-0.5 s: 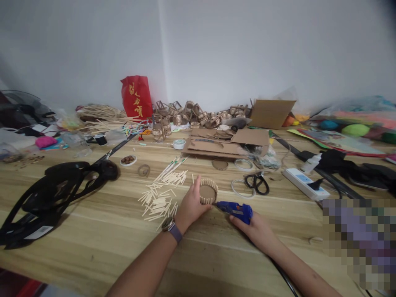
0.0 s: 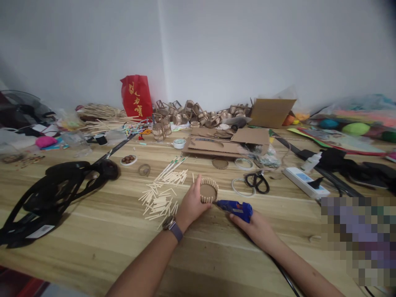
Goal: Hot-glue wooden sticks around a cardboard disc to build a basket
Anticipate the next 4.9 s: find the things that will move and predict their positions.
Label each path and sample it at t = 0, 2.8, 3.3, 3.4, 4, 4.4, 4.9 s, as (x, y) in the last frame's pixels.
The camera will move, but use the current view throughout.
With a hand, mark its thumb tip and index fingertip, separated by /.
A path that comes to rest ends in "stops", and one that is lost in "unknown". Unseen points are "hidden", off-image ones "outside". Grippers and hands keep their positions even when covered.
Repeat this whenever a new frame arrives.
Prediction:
blue hot glue gun: (238, 210) (264, 203) stops
left hand: (210, 205)/(200, 174) (178, 192)/(178, 194) (206, 199)/(208, 200) (207, 199)/(209, 200) (208, 210)/(199, 175) (207, 208)/(200, 175) (207, 207)/(204, 181)

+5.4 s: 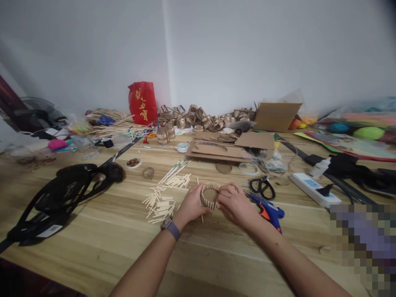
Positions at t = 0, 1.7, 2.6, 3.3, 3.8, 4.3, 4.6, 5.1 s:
blue hot glue gun: (270, 210) hidden (245, 217) (242, 218) stops
left hand: (210, 212)/(208, 186) (209, 209)/(201, 177) stops

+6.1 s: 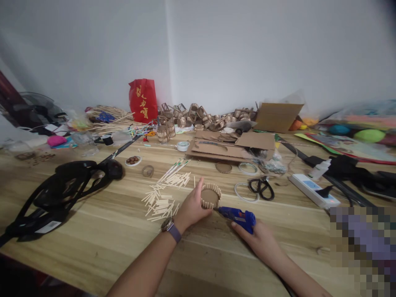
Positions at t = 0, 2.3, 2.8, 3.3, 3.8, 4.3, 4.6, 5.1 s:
blue hot glue gun: (239, 217) (266, 206) stops
short wooden stick: hidden hidden (193, 208) (202, 204) (212, 200) hidden hidden hidden
left hand: (209, 211)/(202, 177) (181, 199)/(182, 201) (189, 194)/(190, 197) (183, 203)/(186, 207) (205, 203)/(206, 205) (213, 211)/(203, 178) (211, 217)/(203, 177) (211, 216)/(202, 177)

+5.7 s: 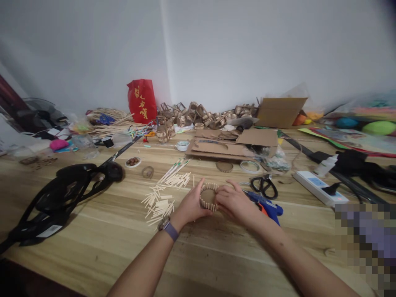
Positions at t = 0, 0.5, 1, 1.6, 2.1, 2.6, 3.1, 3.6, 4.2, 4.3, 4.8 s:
blue hot glue gun: (267, 205) (267, 205) (267, 205) (267, 205) (267, 207) (269, 205) (247, 219) stops
right hand: (217, 204)/(217, 208) (217, 203)/(217, 208) (217, 204)/(217, 208) (264, 200)/(278, 218) (263, 212)/(275, 224) (260, 211)/(258, 211) (238, 223)/(232, 214) (235, 222)/(229, 215) stops

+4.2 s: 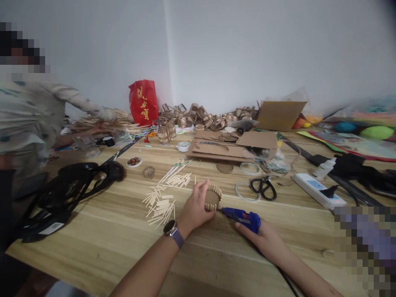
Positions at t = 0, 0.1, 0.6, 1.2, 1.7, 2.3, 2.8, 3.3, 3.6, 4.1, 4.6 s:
blue hot glue gun: (244, 218) (244, 218) (244, 218) (244, 219) (244, 218) (244, 219) (244, 218) (258, 209) (268, 205) (261, 206) (263, 205)
left hand: (211, 210)/(209, 180) (211, 210)/(209, 180) (212, 211)/(209, 180) (211, 211)/(209, 180) (212, 210)/(209, 180) (211, 211)/(209, 180) (211, 210)/(209, 180) (215, 213)/(209, 181) (202, 192)/(196, 177) (180, 190)/(182, 192) (191, 183)/(194, 184)
right hand: (234, 221)/(228, 216) (234, 221)/(228, 216) (234, 222)/(229, 217) (234, 222)/(229, 216) (234, 222)/(229, 216) (234, 222)/(228, 215) (235, 222)/(229, 216) (246, 209)/(244, 209) (259, 203)/(262, 207) (261, 205)/(265, 196) (261, 199)/(262, 197)

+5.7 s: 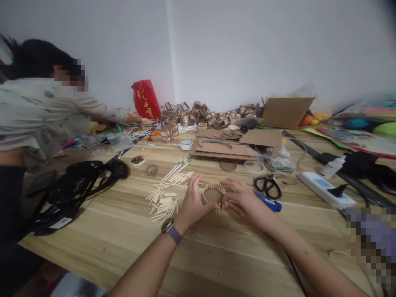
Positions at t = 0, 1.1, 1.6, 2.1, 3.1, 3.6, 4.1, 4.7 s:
left hand: (219, 204)/(201, 176) (218, 215)/(205, 176) (217, 215)/(206, 177) (217, 216)/(206, 176) (216, 214)/(206, 176) (219, 211)/(205, 176) (214, 198)/(210, 182) (218, 203)/(210, 180)
right hand: (225, 201)/(223, 206) (223, 204)/(219, 206) (223, 203)/(220, 206) (223, 204)/(219, 206) (224, 208)/(212, 196) (223, 208)/(212, 197) (221, 202)/(220, 184) (218, 203)/(227, 176)

